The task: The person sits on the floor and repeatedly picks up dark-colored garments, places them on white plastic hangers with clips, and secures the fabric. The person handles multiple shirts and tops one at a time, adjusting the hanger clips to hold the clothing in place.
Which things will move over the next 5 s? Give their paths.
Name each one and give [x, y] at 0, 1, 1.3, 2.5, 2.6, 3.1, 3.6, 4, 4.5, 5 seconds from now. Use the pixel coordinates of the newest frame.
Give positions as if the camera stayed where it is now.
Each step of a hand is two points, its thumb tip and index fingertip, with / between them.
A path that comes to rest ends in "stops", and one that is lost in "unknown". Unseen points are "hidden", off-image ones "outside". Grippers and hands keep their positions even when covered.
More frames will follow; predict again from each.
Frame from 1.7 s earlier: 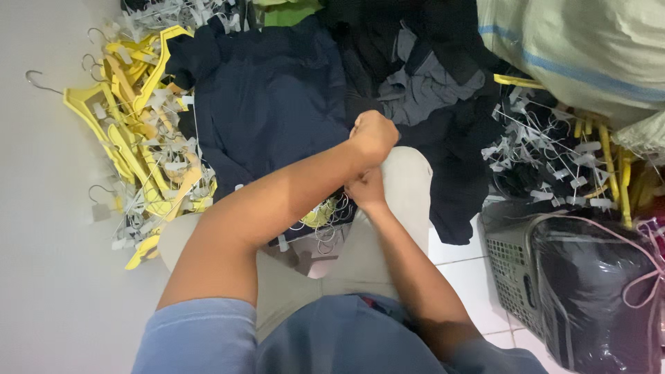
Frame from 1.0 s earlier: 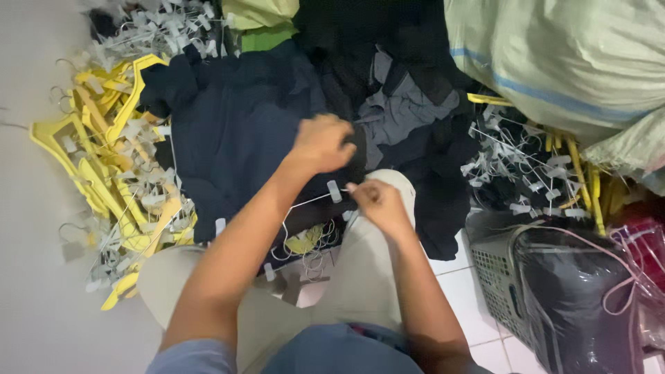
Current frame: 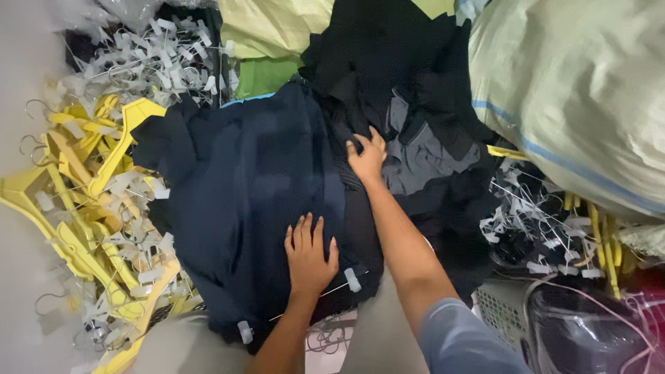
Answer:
black shorts: [355, 130] [330, 227] [353, 262] [357, 257] [353, 257] [282, 190] [252, 238] [267, 243] [257, 235] [257, 235]
left hand: [331, 243]/[318, 219] [328, 252]/[322, 227] [285, 252]/[268, 217] [282, 214]/[279, 193] [274, 202]/[272, 175] [111, 233]/outside [197, 330]/[181, 303] [228, 339]/[216, 307] [166, 252]/[180, 257] [146, 265]/[154, 258]
right hand: [351, 144]/[356, 137] [337, 321]/[344, 285] [406, 329]/[404, 290] [444, 261]/[419, 248] [431, 261]/[398, 232] [421, 191]/[463, 151] [372, 236]/[364, 220] [380, 261]/[374, 241] [395, 247]/[392, 240] [388, 248]/[383, 240]

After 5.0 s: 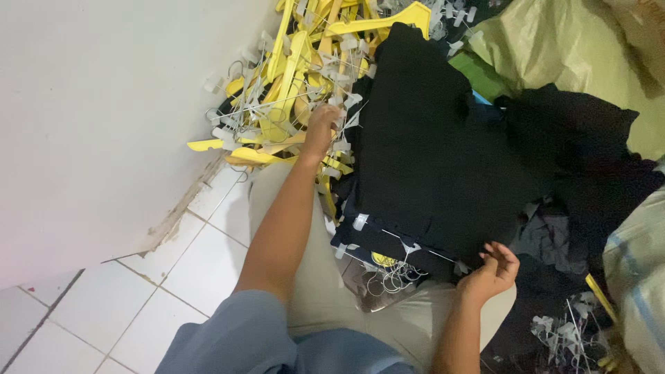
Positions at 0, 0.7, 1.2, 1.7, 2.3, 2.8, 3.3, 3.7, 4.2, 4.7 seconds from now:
left hand: [333, 111]/[338, 113] [356, 119]/[349, 121] [353, 121]/[356, 118] [355, 125]/[361, 117] [356, 119]/[358, 111] [362, 125]/[352, 106] [349, 124]/[335, 110] [259, 87]/[280, 98] [290, 89]/[326, 101] [338, 116]/[344, 112]
right hand: [490, 256]/[498, 247] [485, 253]/[490, 244] [483, 250]/[486, 243] [482, 247]/[483, 243] [479, 245]/[479, 242] [477, 246]/[475, 243] [474, 245]/[472, 241] stops

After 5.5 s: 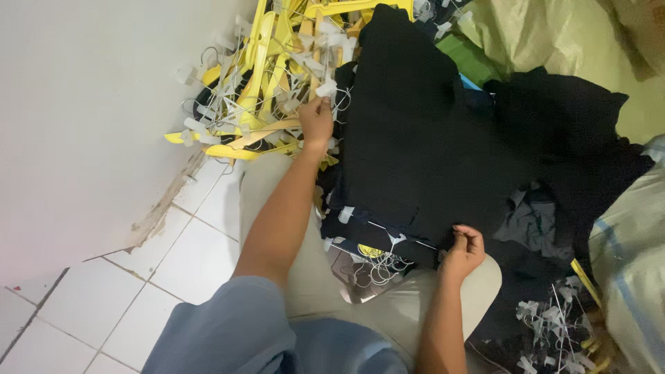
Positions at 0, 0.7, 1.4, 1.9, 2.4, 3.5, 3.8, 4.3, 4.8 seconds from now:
white clip hanger: hidden hidden hidden hidden hidden [343, 82] [336, 83] [333, 87] [330, 105]
left hand: [327, 99]/[330, 102] [318, 100]/[321, 92] [327, 114]/[328, 116] [320, 97]/[324, 96] [320, 100]/[321, 95] [317, 109]/[320, 106] [304, 103]/[306, 94] stops
right hand: [460, 232]/[457, 228] [457, 231]/[455, 228] [464, 193]/[467, 191] [331, 71]/[338, 61] [328, 70]/[333, 57] [359, 58]/[358, 55] [352, 67]/[359, 56] [333, 82]/[340, 73] [350, 76]/[355, 80]

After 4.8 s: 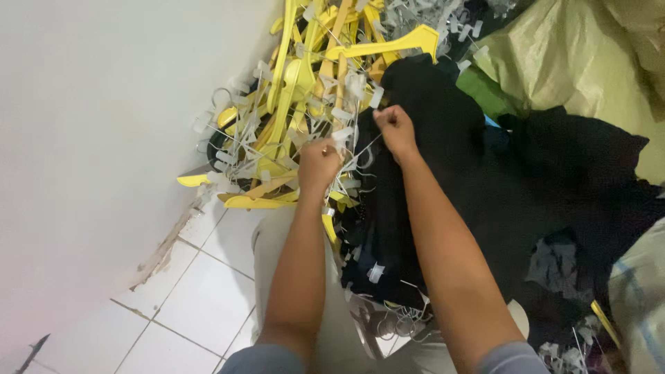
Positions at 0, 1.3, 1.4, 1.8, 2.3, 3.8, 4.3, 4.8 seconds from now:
white clip hanger: [355, 143] [379, 138] [381, 141] [369, 140] [371, 134] [425, 126] [447, 252] [448, 302]
left hand: [333, 147]/[335, 137] [368, 160]/[364, 149] [364, 158]/[366, 145] [359, 151]/[361, 142] [377, 177]/[342, 140] [364, 165]/[366, 163] [432, 280]/[430, 274] [423, 297]/[391, 297]
right hand: [375, 113]/[379, 116] [408, 152]/[396, 153] [407, 155]/[395, 152] [388, 168]/[383, 158] [382, 166]/[378, 159] [449, 156]/[456, 144] [493, 275]/[505, 269] [484, 326]/[494, 318]

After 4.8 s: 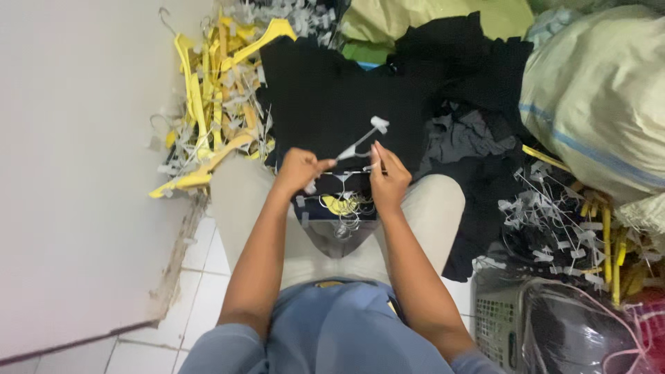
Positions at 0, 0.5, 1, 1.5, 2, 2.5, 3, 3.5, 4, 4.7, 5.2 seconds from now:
black shorts: [348, 114] [348, 114] [348, 114] [337, 98] [336, 99] [335, 98] [337, 98] [339, 99] [344, 104] [360, 107] [360, 107]
white clip hanger: [348, 153] [344, 119] [357, 129] [359, 144] [357, 147] [363, 145] [362, 147] [361, 147] [360, 146] [369, 164] [364, 173]
left hand: [334, 162]/[316, 176] [335, 140]/[327, 153] [345, 148]/[333, 157] [303, 146]/[288, 160] [303, 144]/[294, 155] [305, 147]/[293, 155] [305, 146]/[295, 152] [306, 150]/[297, 155] [303, 155]/[295, 161] [393, 160]/[391, 162] [390, 174]/[385, 180]
right hand: [374, 152]/[377, 143] [377, 155]/[390, 141] [328, 173]/[331, 188] [322, 168]/[313, 182] [312, 165]/[303, 174] [318, 160]/[308, 169] [312, 165]/[304, 176] [315, 164]/[307, 172] [319, 159]/[304, 167] [418, 172]/[417, 172] [416, 182]/[405, 190]

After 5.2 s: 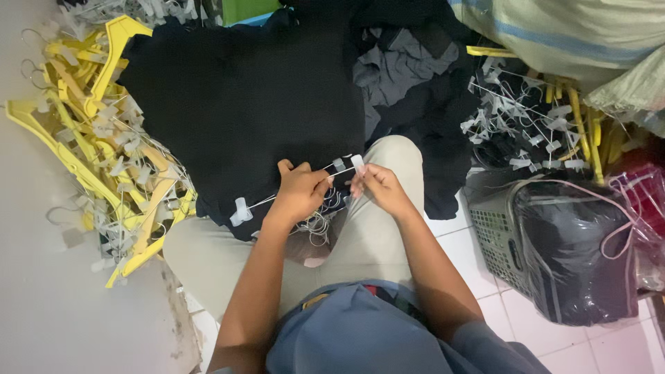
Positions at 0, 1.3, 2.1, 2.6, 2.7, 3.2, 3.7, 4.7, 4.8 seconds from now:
white clip hanger: [301, 188] [305, 188] [305, 188] [306, 201] stops
gray garment: [398, 69] [398, 69] [398, 69] [398, 69] [398, 69] [398, 69] [398, 69] [306, 45] [313, 75]
left hand: [329, 182]/[327, 190] [360, 136]/[364, 137] [353, 138]/[376, 125] [288, 144]/[281, 123] [288, 145]/[282, 125] [289, 152]/[284, 132] [294, 153]/[289, 134] [298, 161]/[288, 141] [300, 163]/[287, 141]
right hand: [362, 170]/[355, 182] [361, 165]/[368, 185] [365, 165]/[359, 184] [401, 104]/[398, 107] [390, 81]/[388, 79] [380, 3]/[384, 0] [336, 35]/[341, 34] [328, 90]/[307, 85] [313, 136]/[292, 132]

